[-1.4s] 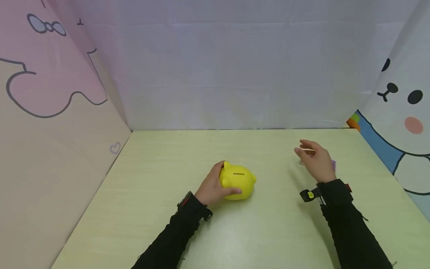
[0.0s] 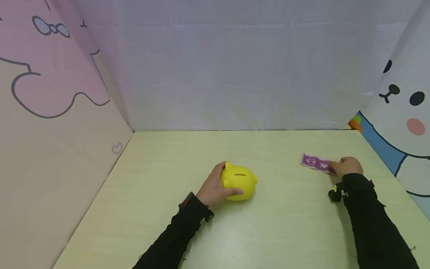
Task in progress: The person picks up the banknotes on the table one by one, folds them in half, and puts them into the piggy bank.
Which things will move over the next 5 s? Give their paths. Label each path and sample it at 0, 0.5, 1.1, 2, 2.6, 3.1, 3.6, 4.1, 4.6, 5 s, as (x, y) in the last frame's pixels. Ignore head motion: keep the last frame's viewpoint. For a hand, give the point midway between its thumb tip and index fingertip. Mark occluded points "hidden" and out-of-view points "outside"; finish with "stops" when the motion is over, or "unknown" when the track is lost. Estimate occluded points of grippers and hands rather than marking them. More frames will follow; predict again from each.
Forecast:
purple banknote: (319, 164) (319, 164) (318, 164) (319, 167) (313, 163) (298, 157) (281, 157) (262, 159) (245, 163) (241, 166)
right hand: (336, 162) (332, 166) (333, 167) (333, 164) (326, 158) (312, 151) (296, 148) (277, 150) (259, 153) (254, 155)

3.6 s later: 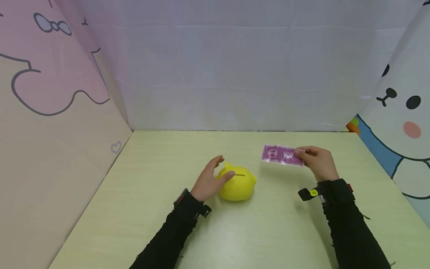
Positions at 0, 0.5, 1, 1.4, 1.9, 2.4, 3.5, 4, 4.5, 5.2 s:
purple banknote: (283, 155) (264, 158) (246, 162) (242, 164) (238, 163) (238, 162) (238, 160) (240, 160) (242, 161) (244, 165)
left hand: (227, 164) (228, 156) (230, 158) (228, 162) (226, 161) (224, 160) (221, 155) (220, 154) (226, 158) (234, 160)
right hand: (295, 149) (277, 151) (258, 154) (253, 156) (252, 159) (254, 161) (255, 160) (255, 159) (253, 161) (249, 163)

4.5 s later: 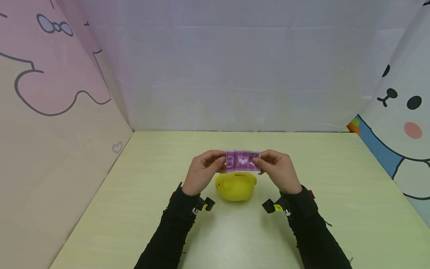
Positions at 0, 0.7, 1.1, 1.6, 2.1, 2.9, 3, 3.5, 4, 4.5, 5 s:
left hand: (226, 157) (234, 160) (238, 164) (238, 166) (236, 165) (235, 164) (235, 164) (234, 164) (233, 165) (233, 164) (226, 158)
right hand: (253, 161) (249, 163) (248, 164) (247, 165) (247, 161) (247, 160) (246, 162) (244, 166) (244, 167) (244, 167) (248, 164)

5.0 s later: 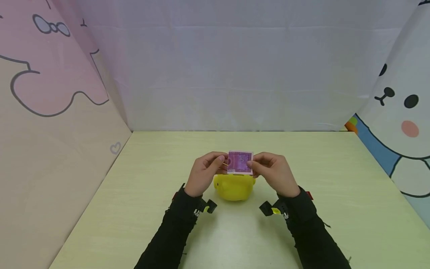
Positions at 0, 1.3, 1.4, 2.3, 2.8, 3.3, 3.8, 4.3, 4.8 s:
left hand: (226, 158) (232, 163) (232, 164) (237, 167) stops
right hand: (247, 164) (246, 166) (246, 166) (242, 167) (241, 168) (240, 169) (241, 164) (240, 168) (239, 169)

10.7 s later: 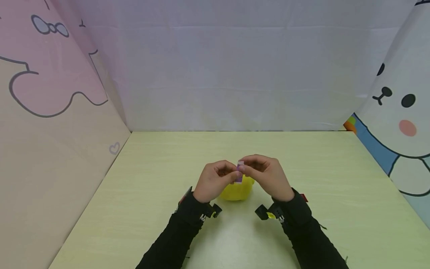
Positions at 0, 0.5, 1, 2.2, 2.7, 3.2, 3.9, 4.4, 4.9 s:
purple banknote: (240, 171) (240, 173) (244, 171) (242, 167) (248, 162) (250, 163) (244, 168) (242, 170) (240, 171)
left hand: (240, 174) (241, 176) (243, 176) (239, 171) (229, 160) (231, 171) (232, 175) stops
right hand: (239, 166) (240, 167) (243, 164) (242, 164) (248, 160) (250, 162) (244, 166) (241, 169) (239, 171)

